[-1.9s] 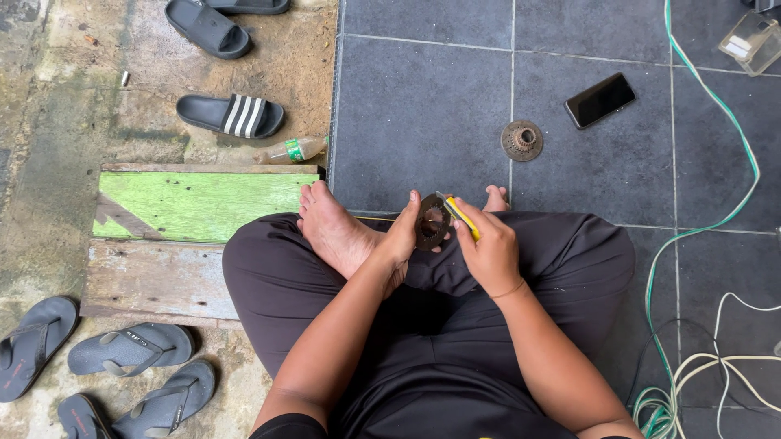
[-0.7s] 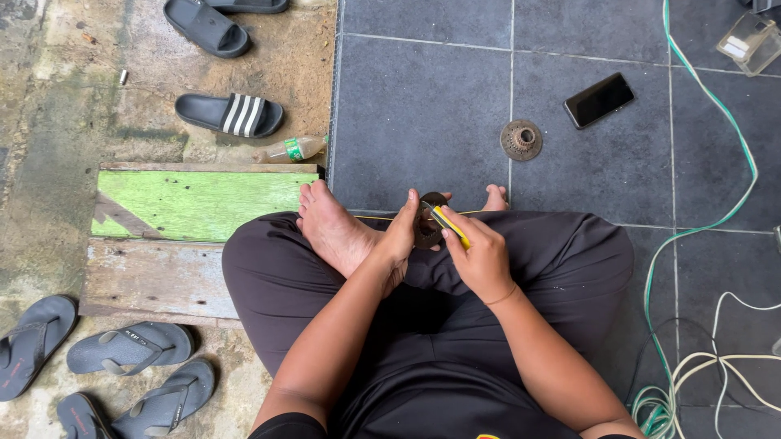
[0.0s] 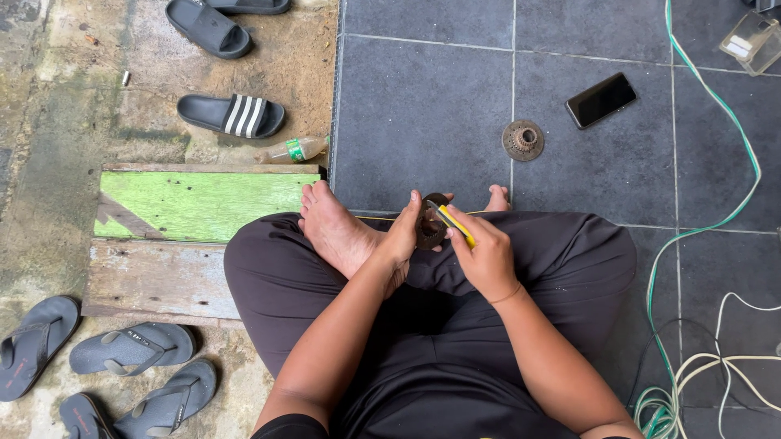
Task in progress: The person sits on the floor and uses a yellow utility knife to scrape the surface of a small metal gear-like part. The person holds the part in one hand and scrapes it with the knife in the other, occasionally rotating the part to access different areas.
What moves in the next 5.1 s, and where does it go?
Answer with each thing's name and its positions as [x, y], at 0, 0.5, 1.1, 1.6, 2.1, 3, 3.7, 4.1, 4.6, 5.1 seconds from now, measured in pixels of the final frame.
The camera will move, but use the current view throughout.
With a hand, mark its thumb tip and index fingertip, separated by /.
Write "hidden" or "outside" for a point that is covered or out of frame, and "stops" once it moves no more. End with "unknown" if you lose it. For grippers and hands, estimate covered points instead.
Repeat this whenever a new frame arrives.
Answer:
right hand: [451, 229]/[446, 207] [462, 221]/[458, 200] [456, 221]/[452, 197] [453, 230]/[447, 208] [457, 224]/[454, 204] [451, 230]/[446, 208] [453, 226]/[447, 207] [457, 221]/[452, 195] [454, 225]/[448, 204] [462, 219]/[456, 194]

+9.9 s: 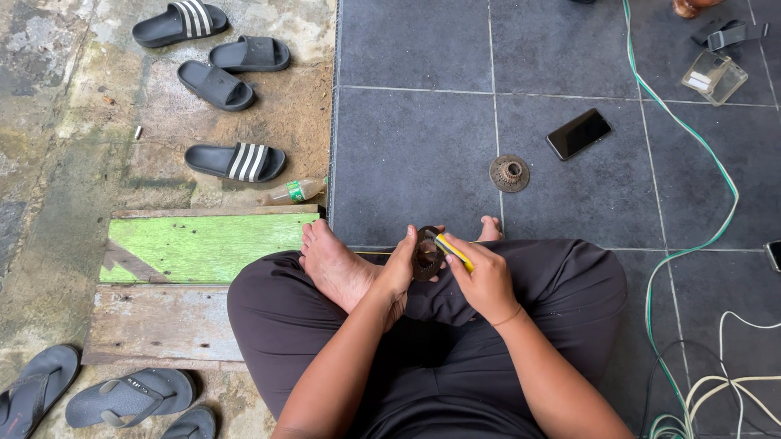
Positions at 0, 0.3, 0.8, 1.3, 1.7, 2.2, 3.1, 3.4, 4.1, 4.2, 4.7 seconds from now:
rusty toothed metal ring: [426, 254] [428, 252] [428, 254] [425, 251] [419, 247] [411, 245] [402, 205] [397, 213] [401, 213] [404, 211] [395, 246]
yellow utility knife: [455, 252] [457, 250] [454, 249] [449, 252] [464, 251] [468, 260] [473, 256] [463, 248] [472, 247] [467, 233] [443, 227]
left hand: [415, 224]/[443, 228] [418, 222]/[446, 228] [414, 222]/[444, 242] [407, 222]/[439, 225] [402, 221]/[437, 221] [387, 224]/[424, 214] [366, 193]/[415, 168] [361, 202]/[414, 174] [379, 201]/[416, 175] [380, 201]/[418, 171] [388, 238]/[390, 233]
right hand: [451, 256]/[443, 236] [453, 252]/[444, 230] [452, 254]/[446, 234] [446, 255]/[437, 238] [458, 255]/[460, 230] [466, 248]/[462, 236] [475, 238]/[466, 233] [459, 249]/[462, 225] [459, 238]/[463, 228] [446, 228]/[456, 215] [421, 229]/[431, 216]

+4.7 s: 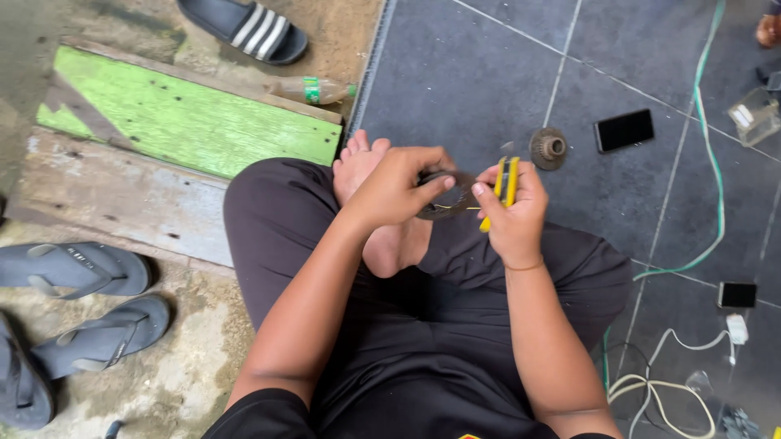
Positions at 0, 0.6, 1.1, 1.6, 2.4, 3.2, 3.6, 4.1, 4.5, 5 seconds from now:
rusty toothed metal ring: [447, 195] [410, 177] [413, 175] [416, 178] [418, 181] [445, 190] [463, 194] [427, 190] [438, 198] [435, 207]
yellow utility knife: [502, 189] [435, 226] [427, 221] [430, 217] [428, 217] [448, 217] [477, 224] [490, 232] [493, 223] [495, 208]
left hand: [449, 185]/[453, 180] [410, 166]/[413, 165] [410, 165]/[413, 167] [415, 170]/[418, 175] [415, 175]/[431, 167] [441, 170]/[429, 198] [470, 192]/[472, 185] [426, 168]/[428, 174] [440, 179]/[439, 193] [436, 181]/[432, 200]
right hand: [476, 184]/[492, 173] [435, 236]/[435, 208] [429, 223]/[420, 203] [430, 217]/[419, 201] [425, 220]/[416, 203] [454, 230]/[445, 211] [474, 235]/[472, 211] [491, 238]/[487, 228] [486, 234]/[494, 208] [489, 224]/[497, 201]

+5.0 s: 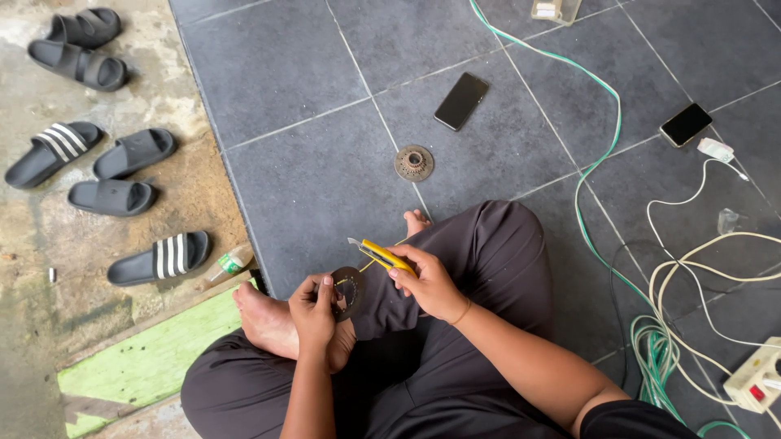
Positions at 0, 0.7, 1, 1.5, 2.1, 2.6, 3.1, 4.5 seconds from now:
rusty toothed metal ring: [344, 293] [342, 297] [301, 340] [369, 331] [340, 412] [350, 381] [422, 312] [406, 294]
yellow utility knife: [386, 257] [428, 247] [432, 293] [569, 269] [588, 285] [580, 360] [524, 319] [464, 333]
left hand: [329, 275]/[338, 290] [320, 282]/[329, 298] [260, 329]/[283, 336] [338, 313]/[348, 331] [305, 404]/[328, 397] [323, 359]/[337, 368] [402, 306]/[421, 301] [390, 309]/[390, 298]
right hand: [390, 273]/[384, 251] [439, 249]/[441, 233] [454, 268]/[420, 265] [572, 268]/[554, 257] [582, 287]/[567, 269] [548, 363]/[568, 332] [507, 316]/[504, 299] [436, 320]/[439, 309]

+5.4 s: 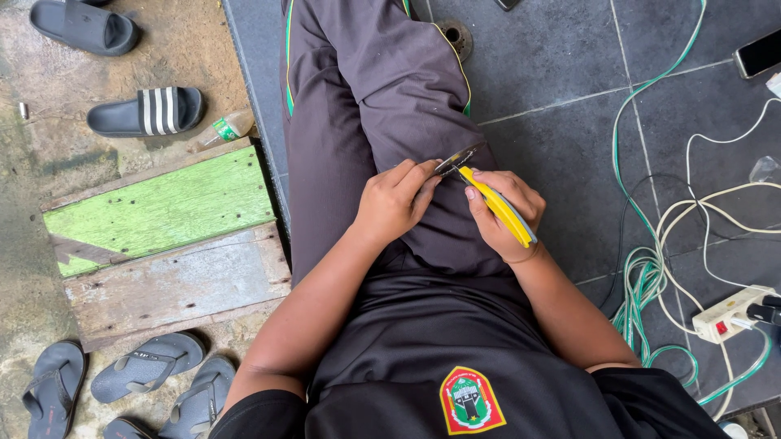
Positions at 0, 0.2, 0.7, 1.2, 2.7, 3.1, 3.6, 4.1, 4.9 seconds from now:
left hand: [434, 177]/[437, 166] [433, 175]/[436, 164] [432, 174]/[435, 162] [427, 170]/[424, 165] [430, 173]/[409, 182] [437, 177]/[423, 187] [432, 173]/[415, 185] stops

